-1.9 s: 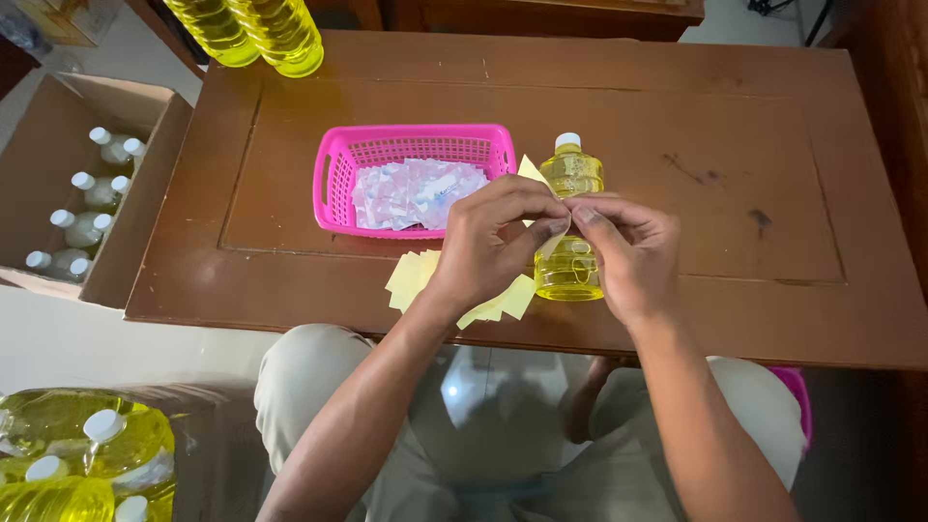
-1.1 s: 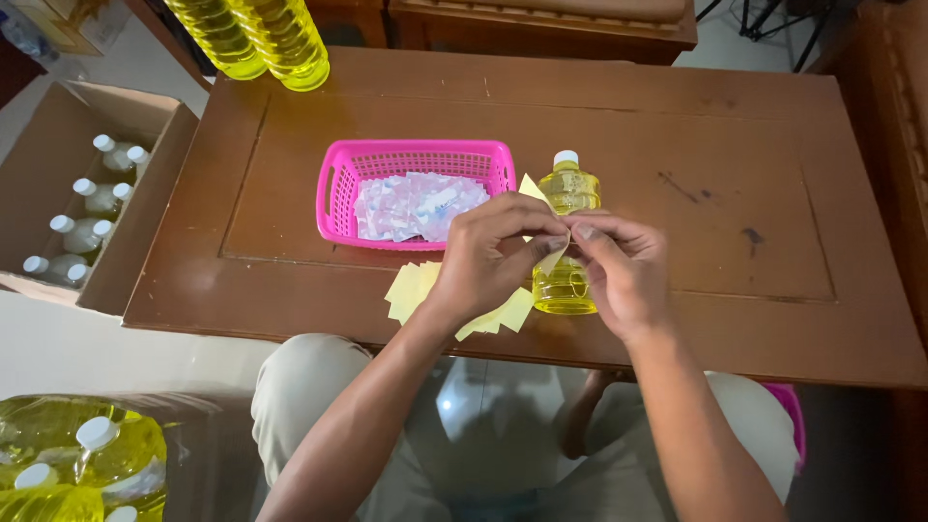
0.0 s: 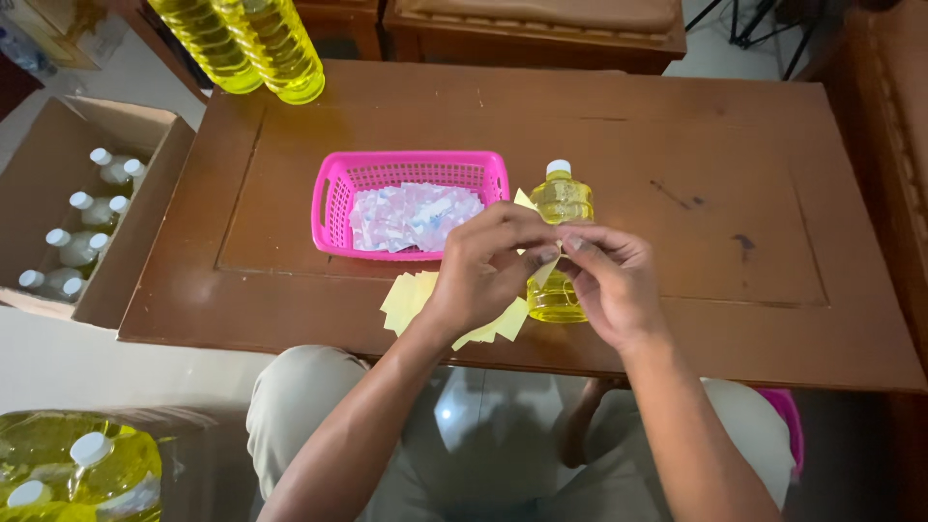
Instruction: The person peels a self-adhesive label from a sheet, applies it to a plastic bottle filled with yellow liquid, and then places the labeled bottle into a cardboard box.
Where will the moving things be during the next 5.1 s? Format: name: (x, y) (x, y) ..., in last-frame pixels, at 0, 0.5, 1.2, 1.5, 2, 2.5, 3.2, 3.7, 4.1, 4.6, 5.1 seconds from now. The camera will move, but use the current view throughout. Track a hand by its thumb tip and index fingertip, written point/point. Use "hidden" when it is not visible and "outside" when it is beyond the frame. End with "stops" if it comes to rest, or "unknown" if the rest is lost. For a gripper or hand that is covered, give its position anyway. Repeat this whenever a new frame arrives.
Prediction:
pale floral printed adhesive label: (545, 244) (544, 244) (557, 234) (557, 227) (558, 227) (560, 219) (566, 220) (572, 222) (572, 222) (584, 229) (583, 231)
yellow label backing paper: (528, 212) (532, 217) (547, 212) (544, 208) (542, 227) (540, 210) (539, 207) (540, 204) (536, 202) (528, 209) (512, 220)
left hand: (553, 248)/(561, 235) (550, 249)/(560, 245) (545, 244)/(552, 239) (546, 243)/(547, 236) (517, 228)/(528, 215) (525, 231)/(536, 210) (526, 233)/(528, 202) (528, 232)/(531, 202) (524, 229)/(527, 201) (514, 226)/(513, 202) (501, 232)/(505, 204)
right hand: (567, 241)/(560, 233) (565, 242)/(560, 231) (572, 242)/(562, 229) (563, 246)/(563, 223) (569, 240)/(574, 223) (581, 236)/(586, 225) (598, 229)/(594, 219) (609, 222)/(606, 209) (608, 225)/(607, 215) (626, 217)/(629, 215) (628, 218)/(629, 213)

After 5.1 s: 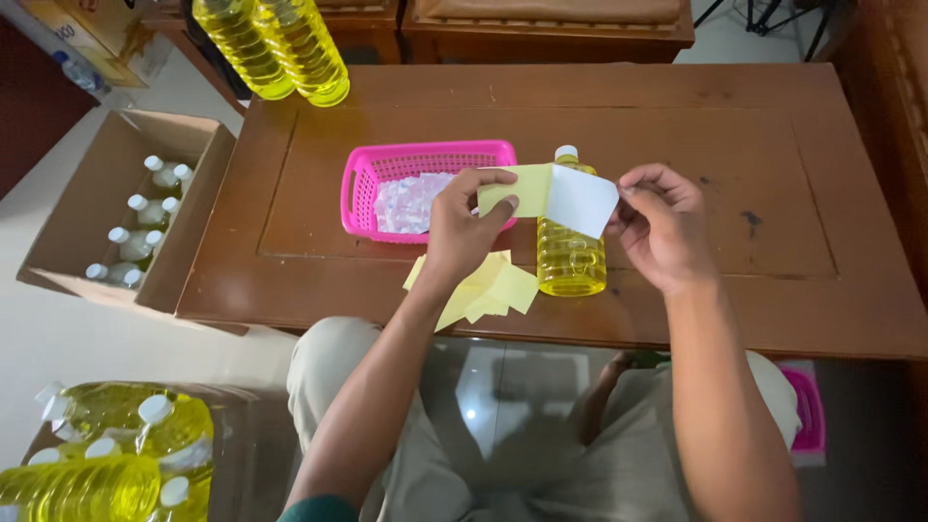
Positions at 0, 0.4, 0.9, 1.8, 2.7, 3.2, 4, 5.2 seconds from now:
pale floral printed adhesive label: (581, 200) (581, 214) (574, 221) (577, 254) (580, 250) (587, 211) (640, 154) (589, 188)
yellow label backing paper: (515, 190) (502, 214) (494, 259) (475, 277) stops
left hand: (507, 204)/(510, 178) (492, 226)/(491, 202) (485, 269)/(483, 245) (505, 244)/(506, 234) (552, 225)/(565, 210) (541, 197)/(544, 180) (557, 226)/(556, 170) (563, 231)/(558, 167)
right hand: (622, 187)/(624, 183) (626, 193)/(626, 190) (623, 205)/(615, 197) (603, 212)/(588, 213) (579, 220)/(573, 193) (625, 205)/(629, 191) (681, 142)/(684, 141) (621, 171)/(624, 168)

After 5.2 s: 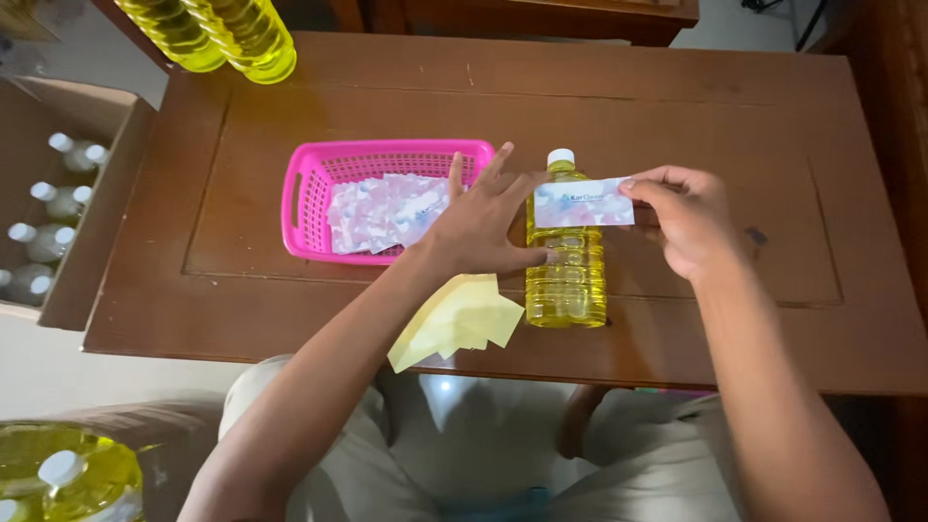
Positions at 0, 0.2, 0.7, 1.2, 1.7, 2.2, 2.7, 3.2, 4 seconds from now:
left hand: (552, 258)/(548, 178) (552, 257)/(548, 181) (553, 256)/(548, 185) (554, 257)/(549, 187) (552, 257)/(549, 189) (553, 256)/(551, 188) (550, 255)/(546, 204) (552, 256)/(540, 227) (583, 261)/(575, 206)
right hand: (622, 185)/(624, 181) (621, 187)/(623, 184) (618, 189)/(619, 184) (615, 191)/(617, 186) (615, 190)/(618, 185) (618, 188)/(619, 182) (615, 190)/(615, 182) (605, 195)/(606, 184) (606, 204)/(606, 188)

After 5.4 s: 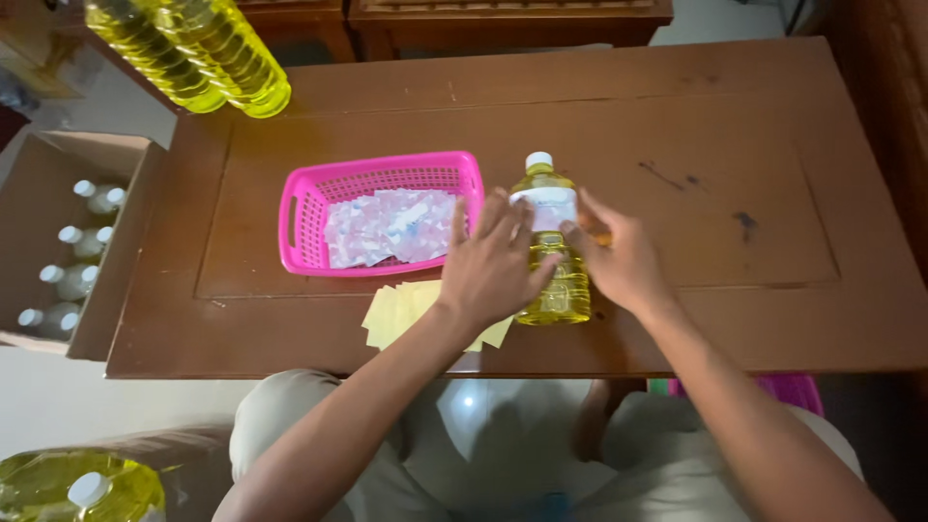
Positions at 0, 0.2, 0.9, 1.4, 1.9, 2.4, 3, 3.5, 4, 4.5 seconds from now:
plastic bottle of yellow liquid with white cap: (550, 244) (550, 244) (550, 244) (550, 244) (550, 244) (550, 244) (561, 237) (576, 262) (516, 350) (52, 520)
pale floral printed adhesive label: (547, 209) (545, 209) (553, 210) (549, 210) (548, 209) (546, 211) (563, 215) (571, 260) (502, 348) (76, 516)
left hand: (558, 257)/(531, 209) (551, 260)/(526, 213) (558, 283)/(545, 210) (548, 287)/(535, 200) (554, 287)/(537, 214) (554, 284)/(539, 228) (536, 312)/(522, 215) (538, 311)/(532, 243) (416, 413)/(398, 378) outside
right hand: (564, 226)/(581, 192) (569, 212)/(568, 195) (575, 198)/(583, 185) (549, 216)/(569, 189) (544, 221)/(568, 187) (541, 196)/(563, 184) (543, 216)/(568, 181) (547, 266)/(583, 181) (485, 354)/(537, 232) outside

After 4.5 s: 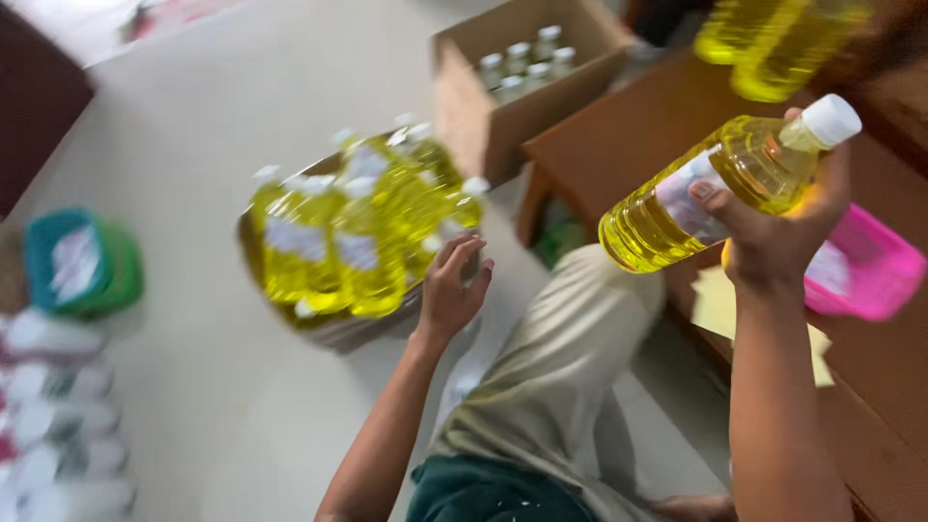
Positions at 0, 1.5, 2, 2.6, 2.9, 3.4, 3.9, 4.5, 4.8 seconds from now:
plastic bottle of yellow liquid with white cap: (715, 190) (499, 244) (498, 256) (485, 283) (478, 280) (470, 280) (480, 277) stops
pale floral printed adhesive label: (693, 199) (484, 248) (485, 262) hidden hidden hidden hidden hidden hidden
left hand: (486, 261)/(485, 245) (389, 311)/(390, 317) (385, 298)/(395, 299) (390, 305)/(400, 305) (383, 302)/(395, 305) (383, 300)/(389, 310) (471, 269)/(462, 258) (663, 161)/(680, 124) (741, 117)/(743, 80)
right hand: (705, 188)/(792, 118) (477, 240)/(509, 199) (480, 250)/(498, 219) (470, 277)/(499, 250) (469, 290)/(484, 264) (461, 288)/(477, 268) (493, 283)/(489, 269) (728, 149)/(735, 120) (800, 76)/(860, 45)

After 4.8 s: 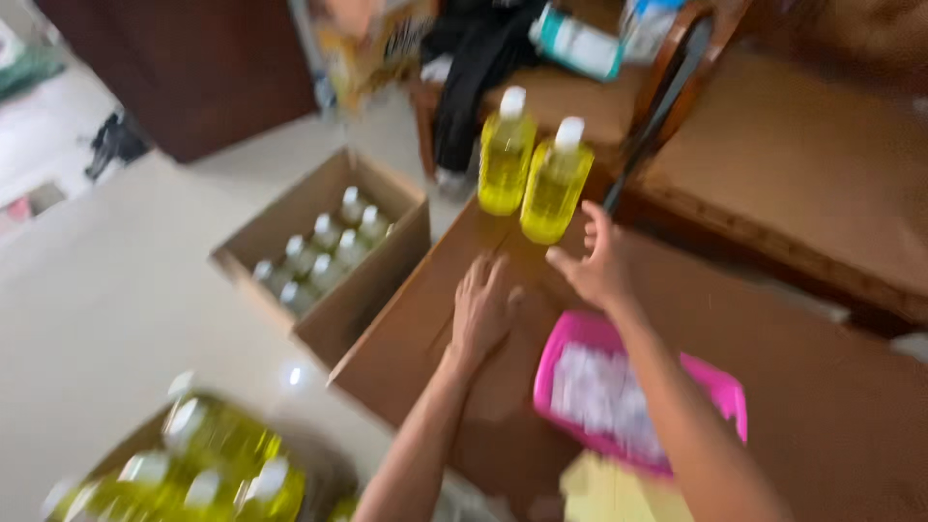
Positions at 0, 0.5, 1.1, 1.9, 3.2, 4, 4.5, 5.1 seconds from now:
plastic bottle of yellow liquid with white cap: (555, 184) (561, 185) (626, 221) outside outside stops
pale floral printed adhesive label: hidden hidden hidden hidden (651, 405) (630, 399) (717, 404) outside
left hand: (522, 291)/(507, 256) (518, 289)/(502, 261) (524, 288)/(512, 267) outside/(757, 515) (615, 404)/(625, 393) (600, 391)/(613, 385) (661, 396)/(680, 384) (799, 489)/(794, 470)
right hand: (550, 254)/(587, 208) (536, 196)/(584, 146) (593, 216)/(656, 178) outside (812, 482)/(835, 441) (653, 427)/(648, 398) (735, 417)/(729, 390) outside

